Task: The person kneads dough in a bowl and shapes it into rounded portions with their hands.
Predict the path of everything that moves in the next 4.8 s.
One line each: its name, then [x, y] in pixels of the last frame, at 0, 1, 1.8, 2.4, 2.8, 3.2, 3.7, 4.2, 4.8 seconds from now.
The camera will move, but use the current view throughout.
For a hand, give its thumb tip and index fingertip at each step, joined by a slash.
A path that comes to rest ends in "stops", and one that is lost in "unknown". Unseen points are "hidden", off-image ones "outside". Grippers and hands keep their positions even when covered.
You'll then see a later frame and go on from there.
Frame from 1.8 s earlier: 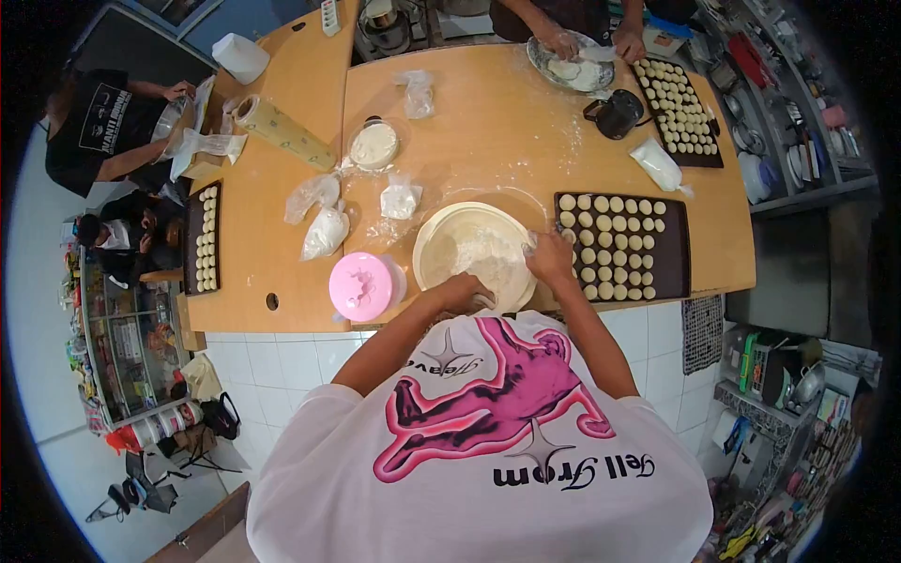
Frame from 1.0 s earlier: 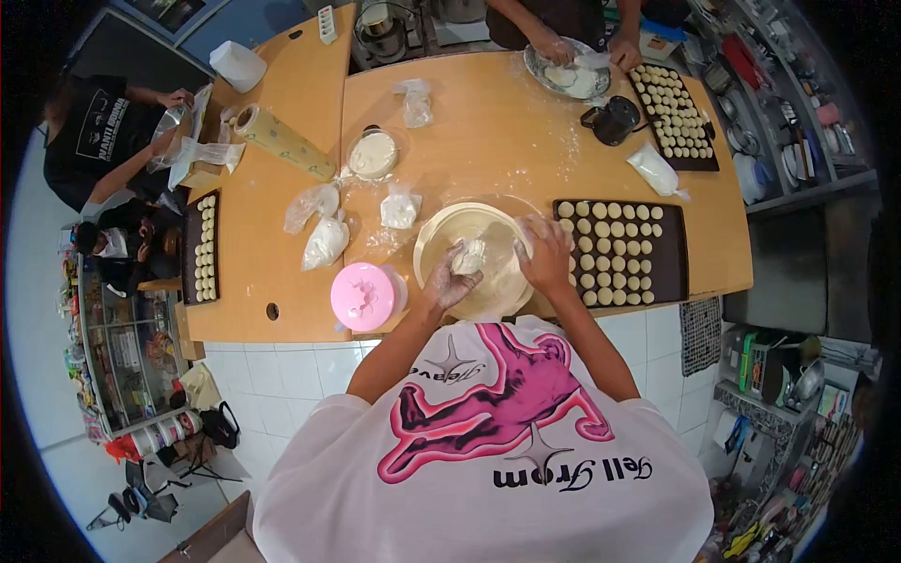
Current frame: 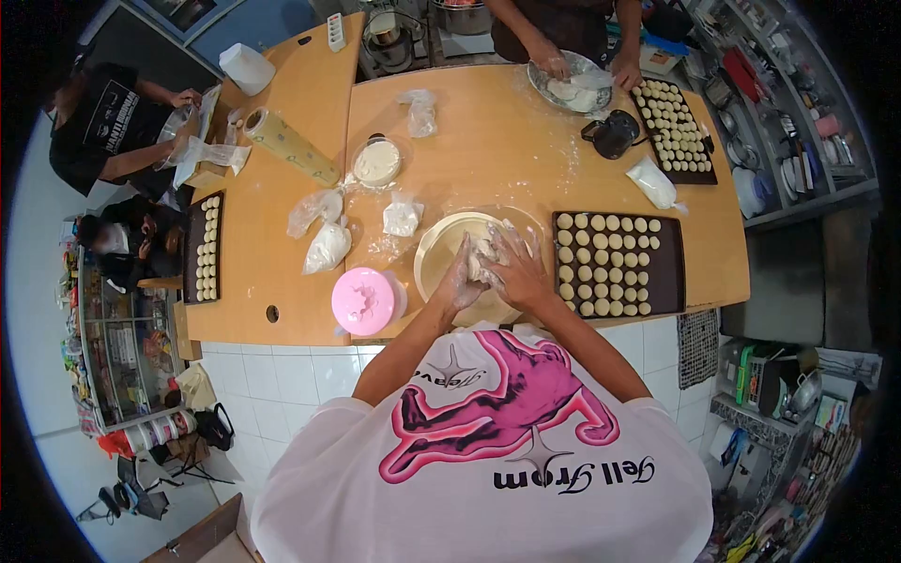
lump of pale dough: [480, 262] [477, 264] [503, 236] [474, 252] [499, 293] [465, 250] [469, 252] [509, 264] [507, 298]
left hand: [467, 238]/[490, 241] [456, 230]/[476, 231] [459, 228]/[487, 259] [436, 269]/[437, 235] [437, 270]/[444, 236] [436, 269]/[441, 235] [441, 265]/[448, 235] [446, 268]/[455, 241] [448, 268]/[459, 240]
right hand: [491, 280]/[482, 258] [485, 279]/[477, 252] [486, 236]/[496, 225] [486, 263]/[472, 243] [509, 294]/[500, 287] [477, 266]/[461, 252] [481, 263]/[469, 249] [511, 279]/[506, 266] [517, 310]/[510, 304]

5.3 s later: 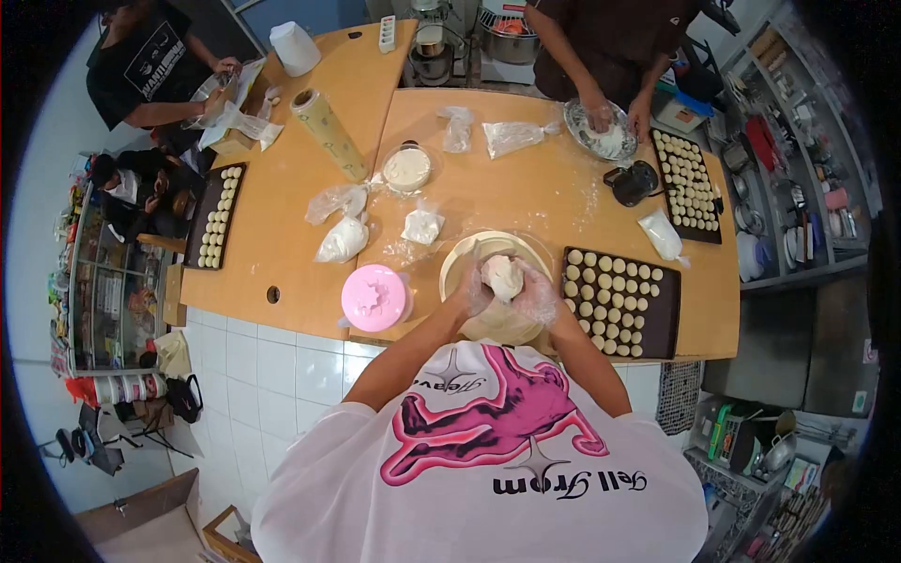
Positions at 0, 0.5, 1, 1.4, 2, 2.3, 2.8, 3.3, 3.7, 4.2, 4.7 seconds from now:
lump of pale dough: [501, 277] [507, 272] [507, 270] [515, 274] [496, 274] [479, 270] [529, 257] [505, 273] [478, 265] [538, 258] [510, 262]
left hand: [483, 245]/[514, 252] [507, 259]/[515, 256] [493, 241]/[515, 256] [490, 242]/[521, 273] [503, 262]/[502, 259] [478, 240]/[488, 259] [486, 255]/[528, 288] [512, 264]/[512, 253] [458, 230]/[474, 248] [500, 243]/[529, 251] [518, 265]/[515, 238]
right hand: [520, 260]/[500, 257] [525, 250]/[495, 253] [490, 287]/[506, 250] [500, 262]/[508, 262] [512, 248]/[482, 263] [502, 266]/[495, 279] [511, 247]/[515, 260] [527, 239]/[492, 260] [527, 246]/[500, 260] [522, 247]/[526, 246] [538, 233]/[493, 240]

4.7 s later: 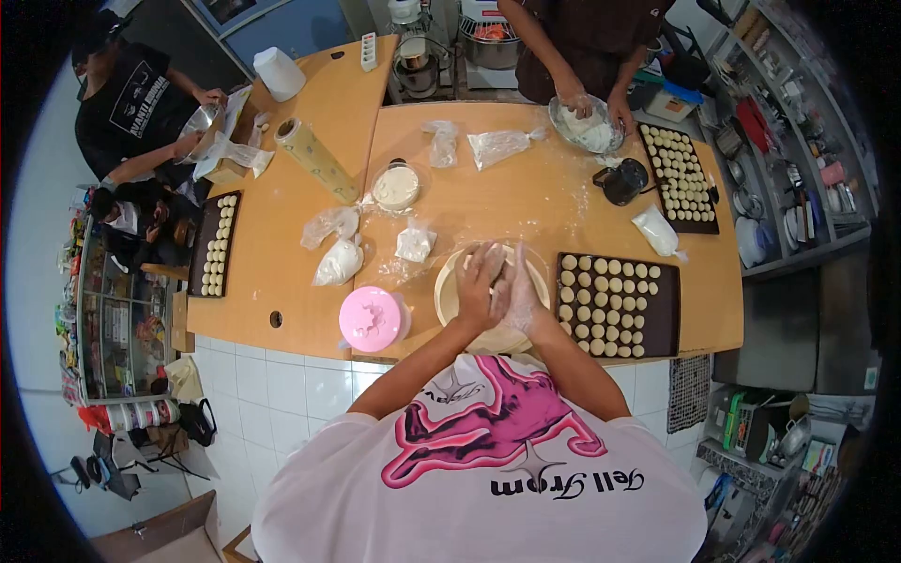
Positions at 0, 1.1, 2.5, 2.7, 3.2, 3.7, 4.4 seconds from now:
lump of pale dough: [498, 276] [516, 272] [478, 298] [475, 303] [503, 273] [491, 288] [494, 268]
left hand: [505, 278]/[501, 252] [474, 245]/[482, 230] [447, 253]/[474, 272] [439, 252]/[460, 274] [476, 240]/[513, 246] [492, 256]/[494, 256] [482, 260]/[485, 285]
right hand: [525, 244]/[482, 254] [499, 266]/[495, 278] [494, 311]/[485, 275] [488, 309]/[480, 292] [487, 282]/[490, 275] [480, 307]/[484, 287] [507, 261]/[506, 274]

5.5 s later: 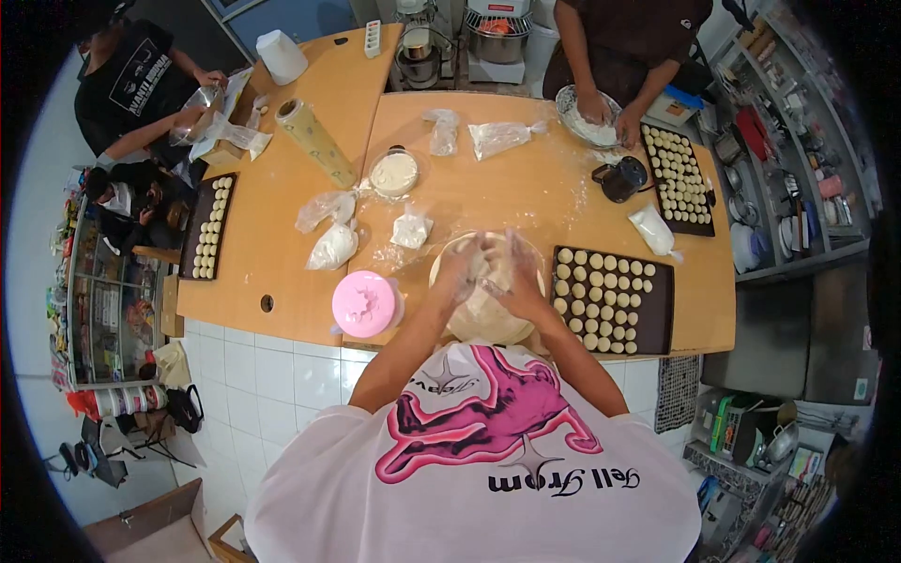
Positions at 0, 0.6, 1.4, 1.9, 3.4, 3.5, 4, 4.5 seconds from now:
lump of pale dough: [486, 265] [483, 280] [510, 294] [511, 296] [514, 297] [515, 294] [518, 275] [484, 251]
left hand: [478, 232]/[486, 237] [488, 257]/[494, 258] [518, 317]/[521, 287] [518, 317]/[524, 289] [516, 311]/[516, 303] [517, 307]/[516, 301] [520, 293]/[514, 293] [492, 258]/[490, 261]
right hand: [486, 277]/[502, 236] [528, 267]/[534, 253] [532, 274]/[530, 262] [538, 276]/[534, 262] [528, 265]/[523, 258] [530, 265]/[526, 259] [533, 266]/[528, 259] [535, 274]/[533, 271]

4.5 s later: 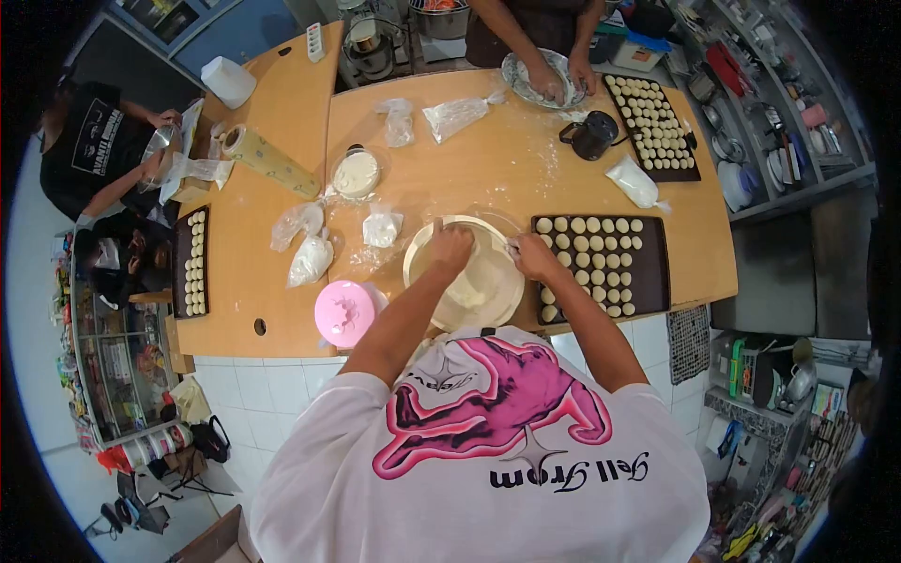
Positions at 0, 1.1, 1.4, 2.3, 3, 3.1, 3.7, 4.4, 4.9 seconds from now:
lump of pale dough: [458, 236] [463, 281] [462, 290] [484, 288] [449, 282] [453, 284] [491, 263] [455, 283] [449, 288]
left hand: [466, 242]/[465, 245] [445, 258]/[460, 262] [455, 265]/[471, 274] [467, 274]/[485, 288] [463, 273]/[456, 275] [450, 263]/[459, 270] [460, 266]/[490, 291] [450, 263]/[463, 268] [444, 269]/[469, 273]
right hand: [513, 251]/[511, 248] [480, 270]/[480, 247] [463, 286]/[462, 260] [487, 259]/[485, 273] [475, 265]/[457, 281] [468, 272]/[463, 268] [477, 252]/[481, 259] [448, 292]/[451, 258] [441, 294]/[449, 255]

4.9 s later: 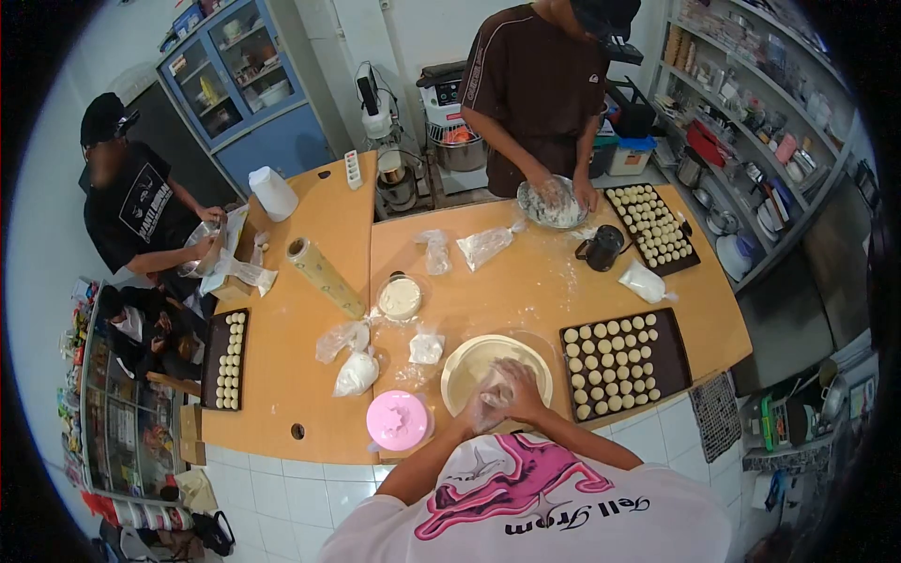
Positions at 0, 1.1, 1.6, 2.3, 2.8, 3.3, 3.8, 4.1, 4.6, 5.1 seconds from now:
lump of pale dough: [496, 394] [497, 387] [494, 385] [516, 379] [499, 373] [514, 362] [513, 373] [503, 367] [501, 383] [496, 377]
left hand: [490, 377]/[511, 381] [494, 364]/[495, 373] [464, 351]/[501, 340] [524, 378]/[523, 357] [488, 350]/[503, 365] [491, 352]/[505, 346] [519, 366]/[518, 352] [508, 350]/[507, 364] [473, 346]/[513, 344] [483, 352]/[511, 356]
right hand: [488, 399]/[495, 364] [510, 359]/[486, 377] [482, 395]/[482, 368] [538, 338]/[499, 357] [501, 366]/[506, 352] [506, 353]/[509, 359] [530, 338]/[502, 353] [514, 358]/[508, 356] [493, 372]/[497, 366] [501, 366]/[499, 356]

